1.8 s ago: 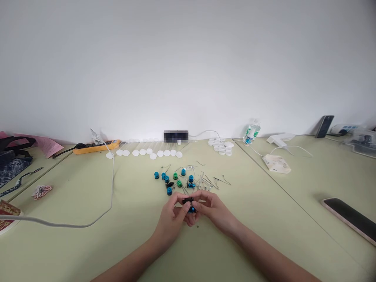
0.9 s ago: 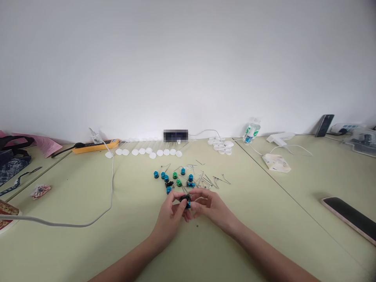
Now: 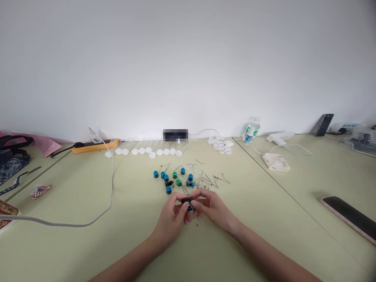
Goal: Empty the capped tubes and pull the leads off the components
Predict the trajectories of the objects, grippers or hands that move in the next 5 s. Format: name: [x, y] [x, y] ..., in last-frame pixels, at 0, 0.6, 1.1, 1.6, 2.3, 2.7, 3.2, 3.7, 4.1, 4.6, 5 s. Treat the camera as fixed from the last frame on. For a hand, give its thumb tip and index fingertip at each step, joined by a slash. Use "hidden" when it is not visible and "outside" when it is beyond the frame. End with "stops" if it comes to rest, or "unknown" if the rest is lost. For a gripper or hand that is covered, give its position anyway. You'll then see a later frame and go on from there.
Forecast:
right hand: [194, 202]/[192, 201] [194, 202]/[192, 200] [193, 205]/[192, 200] [195, 197]/[194, 205] [192, 207]/[193, 195] [194, 199]/[191, 205] [193, 199]/[189, 195] [193, 201]/[191, 192] [194, 195]/[191, 198] [194, 198]/[193, 191] [196, 192]/[194, 198]

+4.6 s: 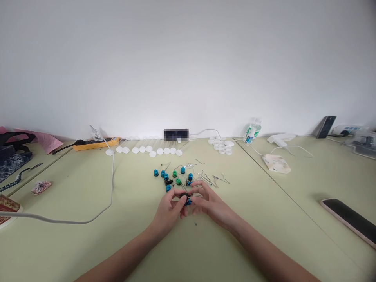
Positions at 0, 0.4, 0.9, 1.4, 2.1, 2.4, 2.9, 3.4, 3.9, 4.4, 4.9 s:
blue and black component: [187, 201] [189, 202] [188, 201] [188, 201] [188, 201] [188, 201] [185, 203] [188, 204] [178, 193] [148, 181] [150, 182]
small black cap: hidden hidden hidden hidden [192, 198] [192, 198] [191, 197] [192, 199] [202, 193] [218, 179] [228, 170]
left hand: [188, 197]/[187, 196] [189, 197]/[187, 196] [188, 196]/[186, 195] [188, 196]/[187, 195] [188, 196]/[187, 196] [188, 198]/[187, 196] [187, 194]/[188, 197] [189, 196]/[188, 197] [180, 188]/[178, 188] [155, 178]/[153, 181] [155, 181]/[154, 180]
right hand: [194, 197]/[192, 191] [195, 192]/[193, 198] [195, 192]/[192, 196] [195, 194]/[192, 192] [193, 200]/[193, 197] [193, 201]/[193, 194] [192, 198]/[194, 197] [194, 196]/[195, 199] [202, 184]/[197, 188] [229, 170]/[228, 169] [227, 171]/[226, 170]

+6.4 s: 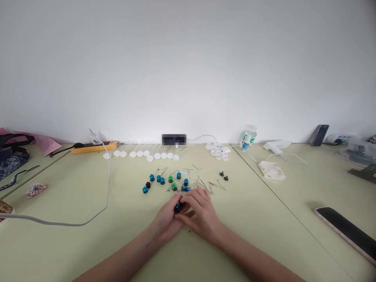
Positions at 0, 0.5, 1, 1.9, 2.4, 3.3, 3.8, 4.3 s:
blue and black component: [179, 207] [182, 203] [184, 198] stops
left hand: [183, 193]/[189, 193] [183, 192]/[193, 190] [185, 197]/[185, 199] [184, 198]/[186, 202] [183, 197]/[186, 201] [184, 199]/[188, 201] [185, 200]/[188, 202] [185, 201]/[186, 198]
right hand: [179, 213]/[181, 205] [185, 208]/[185, 200] [187, 205]/[187, 195] [186, 202]/[193, 203] [185, 207]/[192, 199] [187, 202]/[186, 196] [188, 206]/[186, 197] [189, 204]/[187, 193]

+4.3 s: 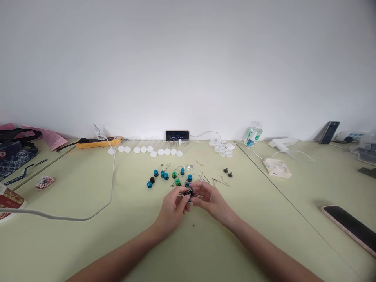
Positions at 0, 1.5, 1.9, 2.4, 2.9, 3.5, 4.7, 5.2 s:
right hand: [194, 199]/[192, 189] [196, 203]/[193, 194] [196, 197]/[194, 190] [196, 201]/[195, 196] [197, 200]/[193, 194] [194, 196]/[194, 194] [194, 196]/[193, 193] [193, 189]/[191, 187]

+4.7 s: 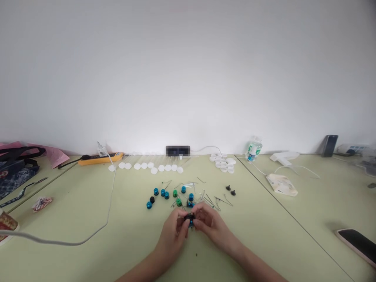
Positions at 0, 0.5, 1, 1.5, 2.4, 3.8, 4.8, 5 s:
right hand: [195, 220]/[194, 216] [194, 212]/[192, 209] [193, 216]/[191, 206] [196, 218]/[194, 215] [194, 216]/[193, 214] [195, 212]/[192, 207] [194, 213]/[192, 212] [193, 219]/[190, 209]

